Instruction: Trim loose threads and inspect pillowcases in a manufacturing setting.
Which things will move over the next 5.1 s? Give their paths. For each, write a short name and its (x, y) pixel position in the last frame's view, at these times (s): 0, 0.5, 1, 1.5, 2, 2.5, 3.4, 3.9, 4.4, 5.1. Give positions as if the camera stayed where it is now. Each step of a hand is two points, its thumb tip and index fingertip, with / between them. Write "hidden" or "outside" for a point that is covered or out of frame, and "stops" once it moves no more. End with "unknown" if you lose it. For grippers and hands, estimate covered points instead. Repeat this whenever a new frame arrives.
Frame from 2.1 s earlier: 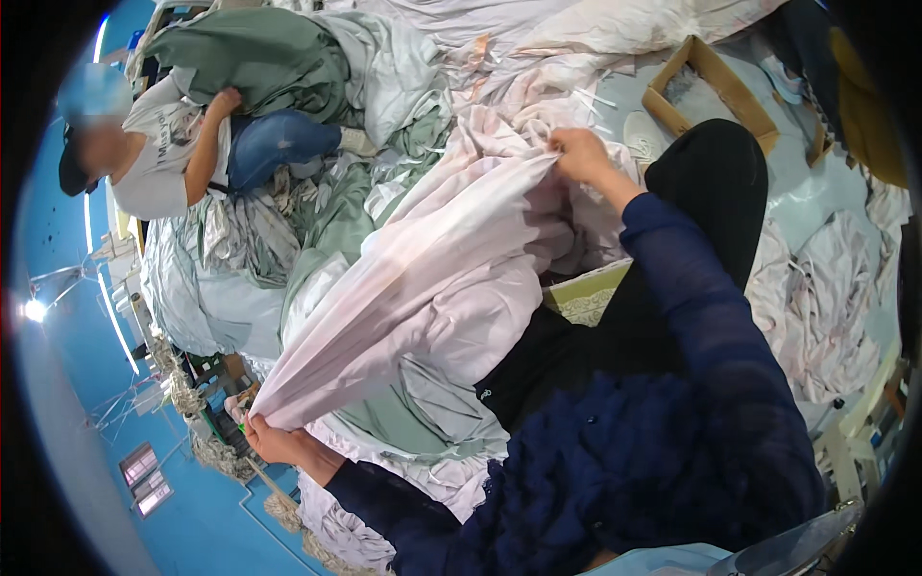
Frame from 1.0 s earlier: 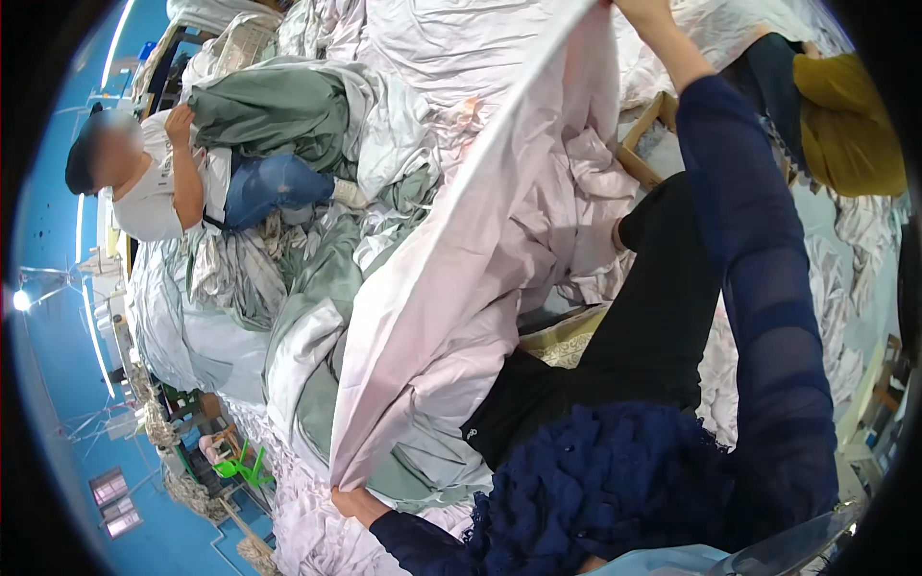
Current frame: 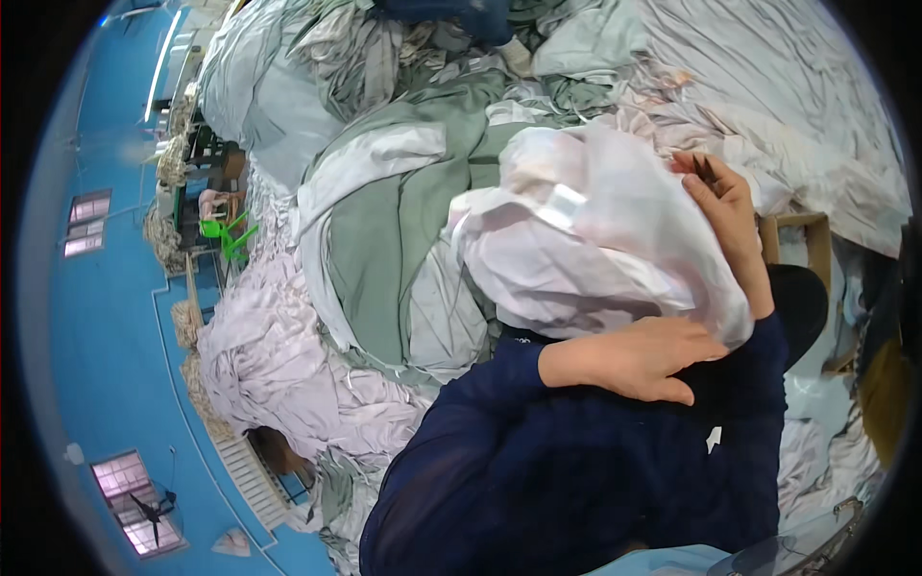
pale pink floral pillowcase: (598, 230) (556, 245) (599, 233) (580, 254) (674, 312) (619, 269) (633, 262) (643, 268) (643, 267) (655, 257)
black thread snips: (705, 171) (599, 233) (776, 214) (673, 273) hidden hidden (804, 369) (803, 374) (758, 367) (762, 349)
left hand: (691, 380)/(719, 346) (494, 199)/(466, 174) (532, 230)/(520, 214) (565, 263)/(579, 252) (485, 221)/(487, 213) (156, 170)/(149, 161) (467, 281)/(464, 273) (462, 296)/(453, 298) (577, 370)/(591, 350) (667, 320)/(666, 323)
right hand: (682, 177)/(672, 157) (589, 236)/(593, 209) (747, 206)/(755, 191) (644, 284)/(659, 280) unknown

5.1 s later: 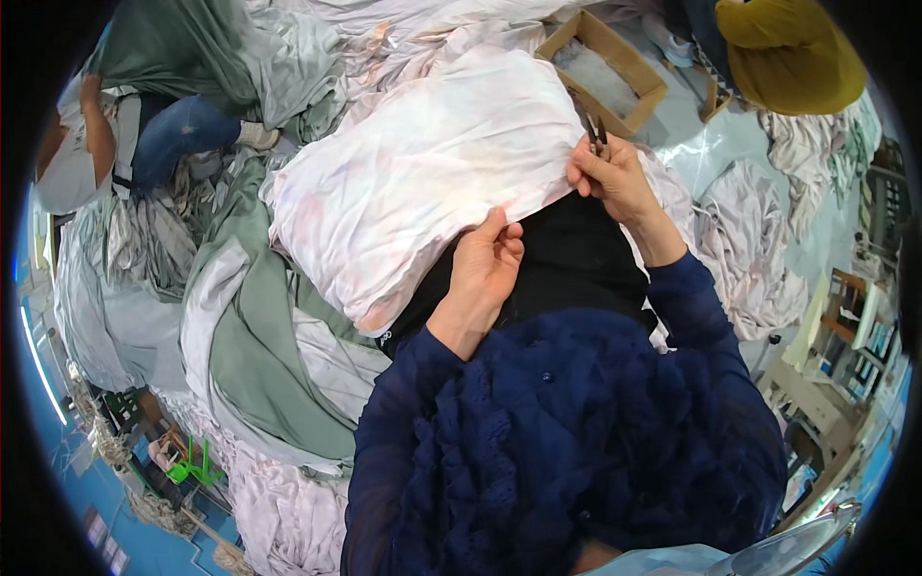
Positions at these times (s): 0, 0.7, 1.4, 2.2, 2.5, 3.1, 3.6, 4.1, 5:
black thread snips: (599, 141) (643, 94) (572, 177) (570, 145) (617, 93) (675, 33) (647, 63) (574, 179) (568, 178)
left hand: (496, 207)/(499, 211) (480, 213)/(485, 216) (487, 209)/(489, 213) (483, 210)/(486, 213) (483, 211)/(486, 214) (448, 227)/(461, 230) (446, 243)/(459, 247) stops
right hand: (574, 152)/(578, 164) (648, 96)/(647, 92) (592, 173)/(577, 163) (578, 152)/(578, 143) (651, 58)/(652, 52) (662, 33)/(653, 25) (634, 67)/(623, 64) (572, 186)/(565, 166) (570, 181)/(564, 167)

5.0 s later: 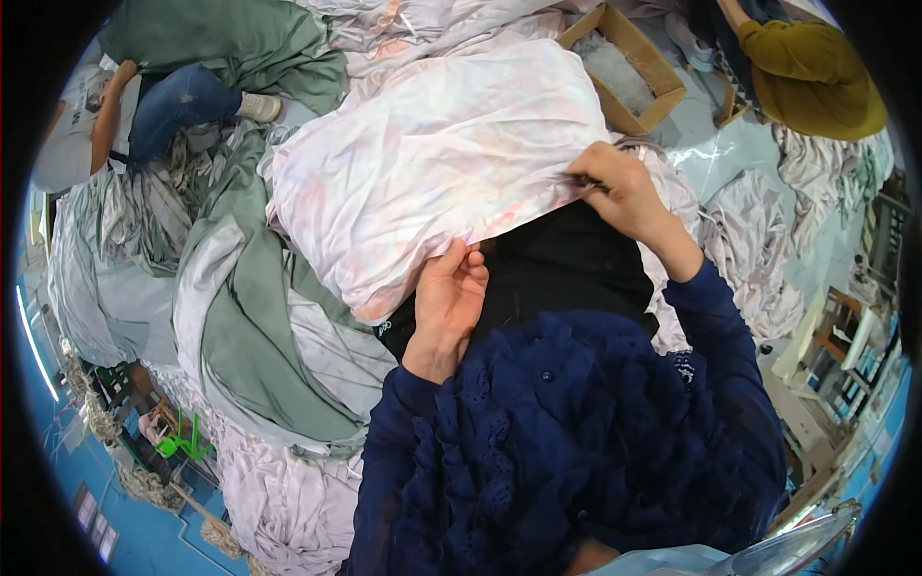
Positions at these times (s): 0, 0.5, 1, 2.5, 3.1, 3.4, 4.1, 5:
pale pink floral pillowcase: (432, 161) (430, 164) (428, 172) (413, 195) stops
black thread snips: (583, 180) (617, 148) (587, 169) (459, 262) (490, 186) (479, 214) (566, 115) (489, 195)
left hand: (456, 239)/(459, 236) (456, 239)/(460, 237) (455, 254)/(464, 253) (431, 278)/(431, 271) (433, 275)/(435, 270) (429, 275)/(433, 269) stops
right hand: (586, 183)/(581, 169) (607, 154)/(610, 150) (584, 171)/(591, 169) (467, 263)/(455, 258) (474, 204)/(476, 209) (476, 226)/(478, 226) (544, 132)/(539, 139) (470, 201)/(475, 203)

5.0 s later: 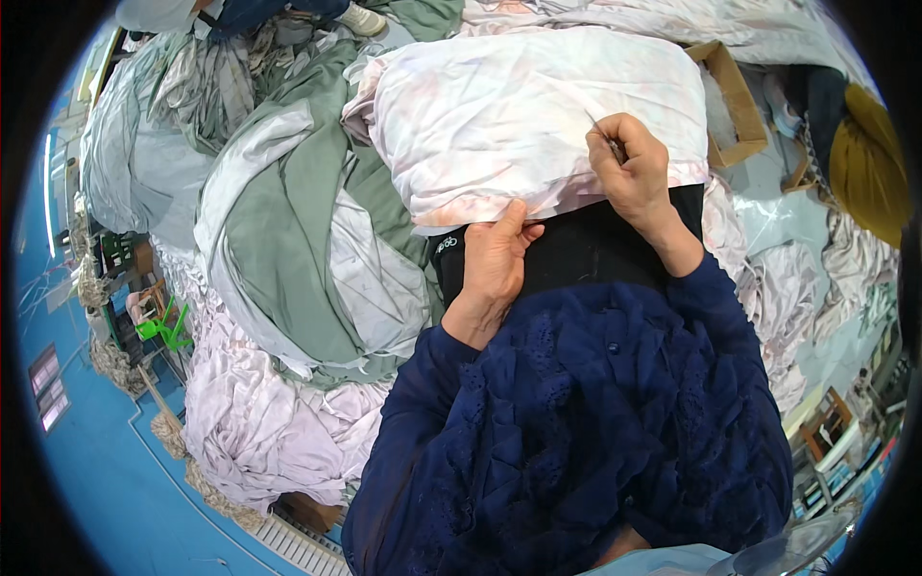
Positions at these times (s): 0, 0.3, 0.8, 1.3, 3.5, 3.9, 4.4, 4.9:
pale pink floral pillowcase: (533, 122) (536, 122) (545, 117) (540, 112) (549, 113) (544, 110) stops
black thread snips: (609, 141) (609, 137) hidden hidden (806, 123) (680, 131) (610, 162) (605, 153)
left hand: (516, 201)/(519, 192) (513, 200)/(516, 191) (513, 197)/(515, 190) (539, 185)/(541, 187) (534, 180)/(536, 181) (544, 179)/(544, 179) (580, 170)/(583, 176) (581, 171)/(584, 177)
right hand: (590, 140)/(593, 144) (598, 154)/(598, 157) (782, 96)/(786, 91) (759, 89)/(754, 62) (816, 117)/(819, 112) (691, 135)/(675, 106) (606, 170)/(599, 155) (617, 161)/(614, 151)

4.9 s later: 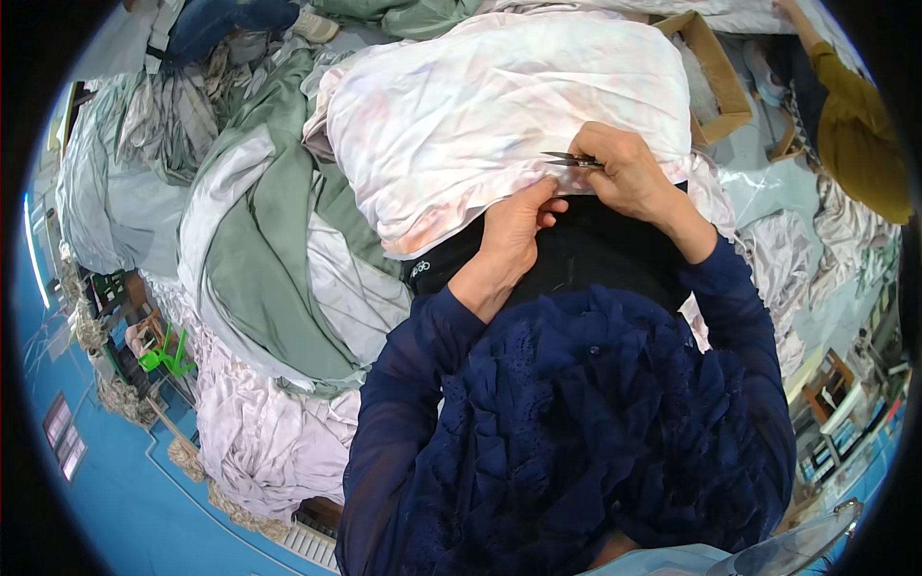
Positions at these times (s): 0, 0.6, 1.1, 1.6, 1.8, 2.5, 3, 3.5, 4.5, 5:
pale pink floral pillowcase: (501, 118) (499, 121) (502, 117) (506, 116) (505, 117) (503, 119) (506, 116) (514, 112) (509, 111) (518, 108)
black thread snips: (575, 160) (561, 139) (700, 91) (579, 167) (572, 167) (615, 150) (676, 121) (633, 165) (628, 163) (622, 185)
left hand: (551, 178)/(555, 183) (553, 181)/(559, 185) (547, 179)/(552, 187) (553, 182)/(557, 178) (553, 184)/(556, 179) (555, 185)/(556, 183) (553, 187)/(552, 180) (555, 190)/(552, 176) (554, 186)/(566, 173) (553, 182)/(577, 176)
right hand: (588, 167)/(584, 157) (556, 158)/(556, 160) (682, 97)/(679, 91) (570, 182)/(571, 166) (573, 179)/(580, 171) (607, 149)/(606, 145) (661, 119)/(659, 116) (618, 169)/(611, 135) (628, 176)/(626, 156) (620, 195)/(616, 171)

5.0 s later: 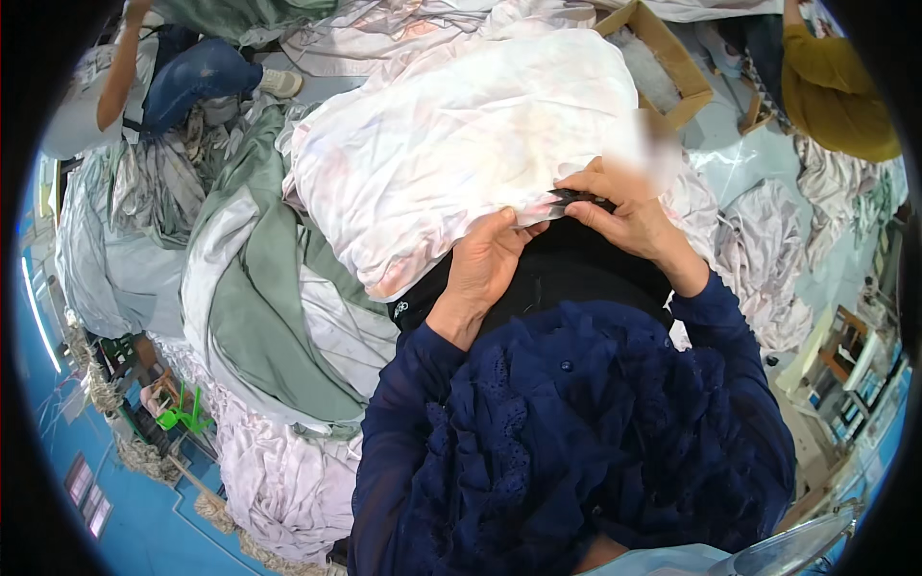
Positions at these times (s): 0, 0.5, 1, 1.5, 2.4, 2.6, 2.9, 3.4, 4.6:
pale pink floral pillowcase: (461, 144) (460, 144) (457, 148) (453, 154) (453, 153) (446, 164) (442, 168) (442, 168) (465, 156)
black thread snips: (575, 197) (571, 197) (576, 196) (540, 204) (552, 193) (569, 190) (596, 179) (686, 151) (623, 47)
left hand: (506, 208)/(530, 198) (505, 208)/(528, 199) (507, 209)/(528, 197) (513, 214)/(523, 198) (519, 214)/(523, 194) (521, 217)/(521, 193) (541, 261)/(540, 237) (392, 255)/(385, 254) (298, 198)/(295, 211)
right hand: (574, 208)/(566, 184) (570, 211)/(563, 186) (574, 201)/(567, 185) (548, 212)/(539, 191) (547, 203)/(543, 183) (551, 218)/(548, 171) (609, 179)/(579, 154) (681, 141)/(671, 122) (609, 60)/(620, 66)

